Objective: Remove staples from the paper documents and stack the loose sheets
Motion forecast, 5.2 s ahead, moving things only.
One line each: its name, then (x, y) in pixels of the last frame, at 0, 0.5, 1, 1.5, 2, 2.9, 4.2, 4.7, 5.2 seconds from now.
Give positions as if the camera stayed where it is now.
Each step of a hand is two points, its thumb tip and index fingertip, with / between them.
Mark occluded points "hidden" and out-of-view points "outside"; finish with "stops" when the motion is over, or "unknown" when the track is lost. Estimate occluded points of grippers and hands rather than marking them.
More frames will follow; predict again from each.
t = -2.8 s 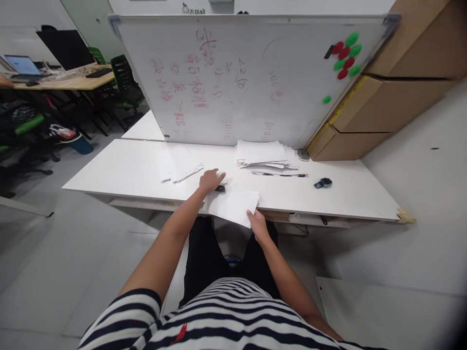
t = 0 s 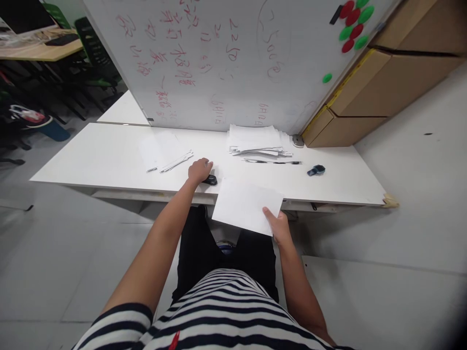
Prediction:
white paper sheets: (248, 207) (251, 136) (256, 139) stops
left hand: (211, 163)/(209, 163) (211, 164)/(208, 166) (210, 165)/(206, 165) (174, 160)/(165, 155) (169, 170)/(162, 169) (170, 171)/(169, 170) (158, 170)/(161, 171) (158, 170)/(159, 173) (169, 167)/(168, 171)
right hand: (264, 208)/(263, 206) (267, 135)/(267, 134) (243, 175)/(249, 166) (243, 176)/(247, 169) stops

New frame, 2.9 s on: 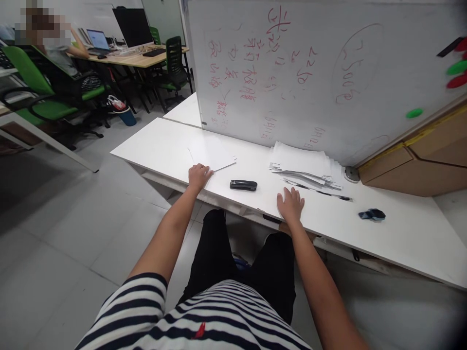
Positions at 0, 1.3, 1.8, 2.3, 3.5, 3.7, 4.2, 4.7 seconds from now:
white paper sheets: (214, 154) (214, 154) (214, 157) (216, 155) (241, 143) (296, 196) (292, 187) (327, 229)
left hand: (212, 171)/(210, 170) (202, 167)/(203, 169) (202, 168)/(201, 169) (213, 168)/(210, 171) (244, 158)/(241, 159) (291, 208)/(285, 205) (282, 200)/(275, 202) (304, 221)/(299, 218)
right hand: (281, 195)/(285, 189) (281, 195)/(286, 189) (281, 194)/(285, 189) (280, 194)/(285, 188) (286, 193)/(284, 186) (317, 208)/(296, 194) (314, 215)/(296, 204) (325, 231)/(303, 222)

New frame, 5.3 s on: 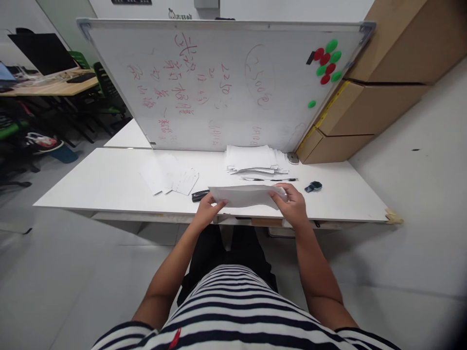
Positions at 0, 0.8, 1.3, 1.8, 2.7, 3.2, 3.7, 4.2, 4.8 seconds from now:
black stapler: (201, 195) (201, 195) (201, 195) (211, 193) (216, 198) stops
white paper sheets: (247, 195) (242, 196) (240, 199) (252, 198) (248, 210) (250, 210) (247, 212) (244, 215) (243, 216)
left hand: (227, 200)/(225, 195) (220, 201)/(222, 198) (222, 204)/(224, 203) (217, 198)/(213, 188) (219, 203)/(216, 196) (219, 204)/(216, 197) (218, 204)/(217, 197) (215, 204)/(217, 197) (223, 182)/(223, 185)
right hand: (271, 192)/(273, 186) (257, 202)/(259, 192) (250, 210)/(252, 208) (269, 210)/(270, 206) (265, 220)/(264, 219) (266, 222)/(266, 219) (262, 222)/(262, 217) (256, 228)/(256, 222) (255, 229)/(255, 226)

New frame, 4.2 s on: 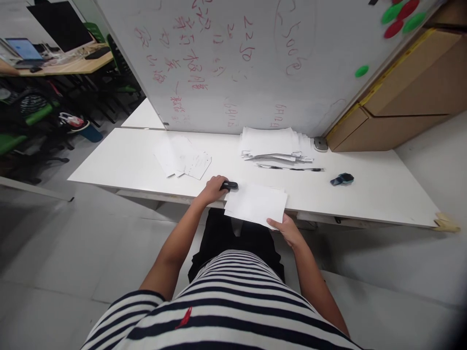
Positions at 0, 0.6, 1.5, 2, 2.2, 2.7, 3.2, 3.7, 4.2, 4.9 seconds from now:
black stapler: (228, 186) (229, 186) (225, 187) (223, 181) (217, 181) (217, 181) (217, 181) (222, 180) (223, 182) (225, 187)
white paper sheets: (255, 204) (255, 206) (255, 204) (269, 198) (263, 194) (262, 188) (265, 195) (268, 146) stops
left hand: (226, 191)/(228, 184) (236, 169)/(235, 172) (227, 191)/(226, 181) (229, 186)/(224, 175) (242, 188)/(242, 185) (244, 186)/(246, 187) (246, 190)/(246, 193) (223, 184)/(219, 176) (224, 186)/(221, 178) (203, 171)/(195, 162)
right hand: (268, 219)/(268, 213) (266, 220)/(267, 217) (273, 214)/(274, 212) (288, 215)/(290, 207) (280, 207)/(284, 197) (274, 195)/(273, 193) (286, 206)/(284, 201) (288, 148)/(289, 146) (280, 168)/(294, 155) (291, 178)/(299, 173)

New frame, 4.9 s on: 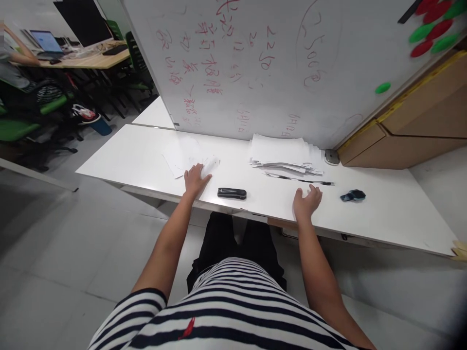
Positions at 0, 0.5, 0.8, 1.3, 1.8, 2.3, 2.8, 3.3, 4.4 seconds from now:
creased white paper sheets: (207, 164) (202, 163) (196, 161) (254, 195) (277, 211) (274, 211) (274, 208) (277, 213) (270, 196)
white paper sheet: hidden hidden hidden (197, 163) (201, 162) (196, 158) (240, 168) (278, 212) hidden
left hand: (210, 174)/(203, 164) (194, 174)/(193, 165) (190, 168)/(194, 170) (228, 195)/(220, 177) (197, 172)/(195, 170) (195, 166)/(190, 166) (231, 176)/(229, 179) (253, 201)/(254, 200) (249, 204)/(248, 205)
right hand: (300, 190)/(308, 185) (301, 190)/(307, 185) (303, 192)/(307, 185) (271, 207)/(269, 199) (291, 223)/(289, 218) (287, 222)/(285, 217) (290, 224)/(287, 219) (313, 224)/(290, 216) (279, 207)/(277, 204)

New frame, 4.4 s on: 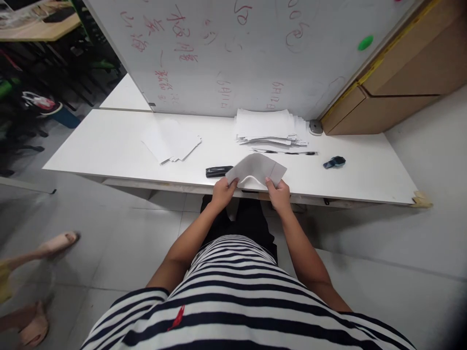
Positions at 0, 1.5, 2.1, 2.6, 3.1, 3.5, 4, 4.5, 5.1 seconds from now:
creased white paper sheets: (256, 170) (252, 186) (253, 187) (253, 185) (254, 186) (252, 187) (270, 180) (266, 179) (266, 137)
left hand: (236, 180)/(236, 183) (227, 175)/(221, 169) (227, 177)/(222, 171) (239, 157)/(232, 153) (239, 160)/(234, 157) (226, 168)/(226, 165) (224, 171)/(220, 167) stops
right hand: (265, 180)/(263, 178) (268, 194)/(266, 195) (269, 195)/(266, 194) (270, 191)/(269, 189) (271, 191)/(269, 188) (269, 192)/(267, 190) (291, 189)/(289, 184) (285, 187)/(283, 183) (284, 141)/(285, 140)

